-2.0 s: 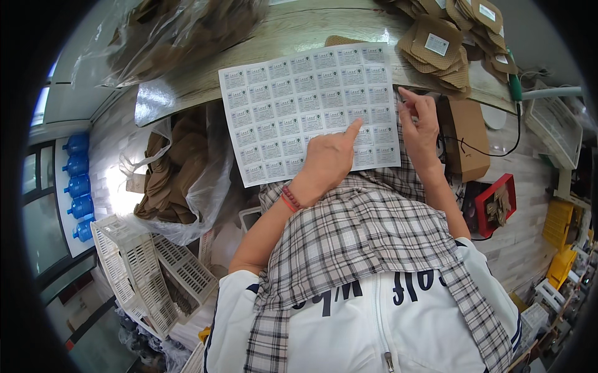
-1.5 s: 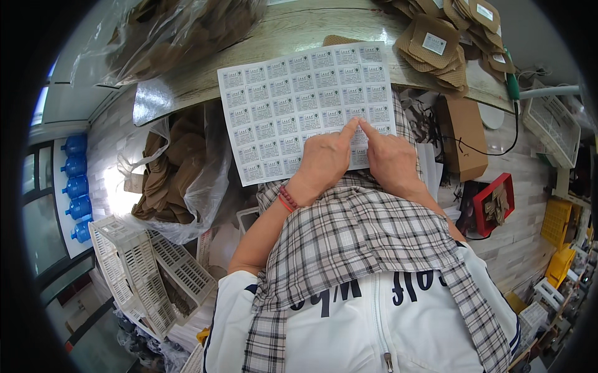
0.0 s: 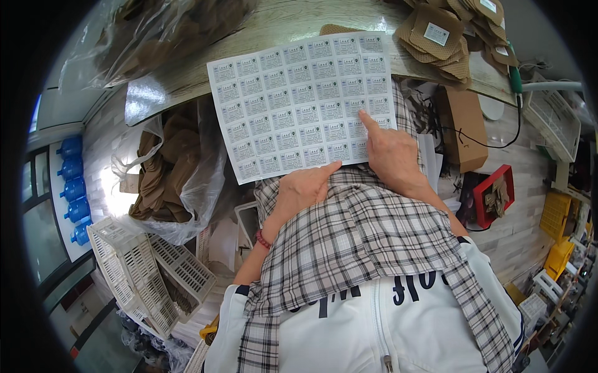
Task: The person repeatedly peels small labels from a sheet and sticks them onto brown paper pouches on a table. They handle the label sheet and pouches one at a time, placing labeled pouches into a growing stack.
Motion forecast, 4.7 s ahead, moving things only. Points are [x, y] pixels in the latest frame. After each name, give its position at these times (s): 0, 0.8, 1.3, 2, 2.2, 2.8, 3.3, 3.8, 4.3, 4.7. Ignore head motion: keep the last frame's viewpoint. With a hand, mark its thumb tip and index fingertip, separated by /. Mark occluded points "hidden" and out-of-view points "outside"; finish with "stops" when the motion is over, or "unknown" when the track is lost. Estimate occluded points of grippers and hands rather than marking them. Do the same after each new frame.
left hand: [321, 186]/[337, 164] [267, 176]/[265, 166] [253, 168]/[248, 159] [256, 167]/[256, 155] [257, 167]/[257, 154] [257, 167]/[257, 153] [259, 166]/[260, 153] stops
right hand: [374, 141]/[366, 115] [373, 137]/[364, 113] [373, 137]/[364, 112] [375, 137]/[368, 113] [375, 138]/[370, 113] [377, 139]/[371, 112] [299, 161]/[296, 153] [274, 160]/[274, 154] [272, 165]/[272, 157] [271, 165]/[274, 160]

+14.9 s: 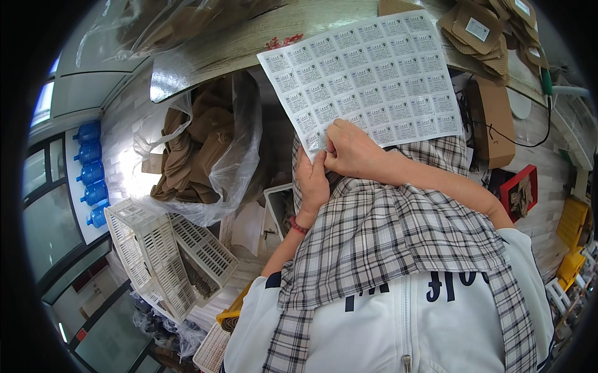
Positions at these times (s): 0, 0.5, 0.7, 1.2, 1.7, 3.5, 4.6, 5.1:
left hand: [319, 151]/[316, 136] [319, 152]/[320, 139] [319, 152]/[321, 140] [320, 152]/[320, 140] [322, 153]/[322, 143] [322, 153]/[323, 143] [314, 149]/[319, 139] [306, 143]/[318, 141]
right hand: [330, 153]/[335, 146] [331, 156]/[337, 145] [332, 156]/[336, 146] [330, 153]/[334, 148] [331, 154]/[337, 149] [335, 151]/[336, 144] [334, 152]/[336, 146] [337, 163]/[338, 158]

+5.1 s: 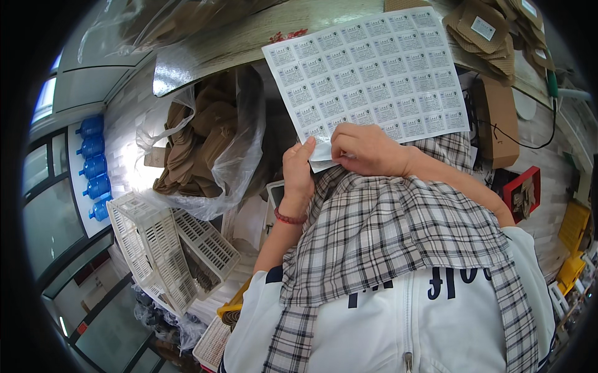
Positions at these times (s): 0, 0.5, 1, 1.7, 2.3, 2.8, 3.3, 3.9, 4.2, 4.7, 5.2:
small white printed label: [321, 152] [326, 143] [345, 129] [414, 16] [411, 20] stops
left hand: [310, 138]/[321, 137] [310, 139]/[320, 137] [301, 127]/[305, 119] [360, 26]/[366, 15] [407, 42]/[413, 29] stops
right hand: [341, 159]/[341, 154] [338, 136]/[340, 132] [365, 121]/[368, 118] [430, 8]/[432, 10] [423, 9]/[426, 11] stops

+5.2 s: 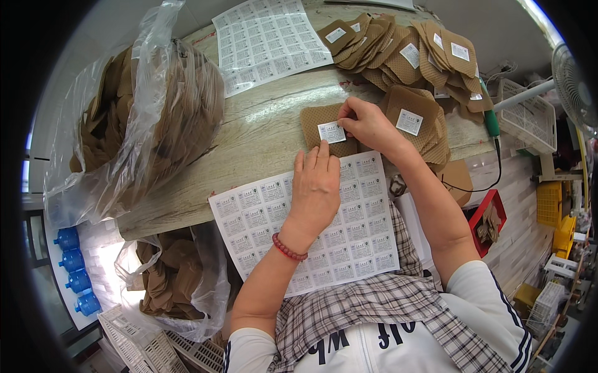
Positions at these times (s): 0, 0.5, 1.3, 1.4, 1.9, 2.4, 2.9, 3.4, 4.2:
small white printed label: [332, 132] [331, 133] [331, 131] [331, 131] [328, 125] [322, 124] [322, 124] [329, 103] [398, 106]
brown paper pouch: [329, 131] [329, 131] [327, 128] [328, 128] [325, 123] [321, 124] [320, 122] [324, 99] [391, 102]
left hand: [334, 174]/[333, 163] [335, 171]/[334, 161] [330, 160]/[337, 140] [329, 161]/[336, 141] [340, 168]/[337, 132] [323, 185]/[320, 164] [322, 187]/[319, 165] [316, 164]/[313, 146] [390, 116]/[369, 97]
right hand: [341, 121]/[344, 118] [341, 122]/[345, 118] [349, 133]/[350, 125] [349, 133]/[349, 125] [355, 115]/[353, 109] [333, 110]/[334, 103] [337, 105]/[339, 105] [344, 87]/[351, 73] [436, 104]/[435, 116]

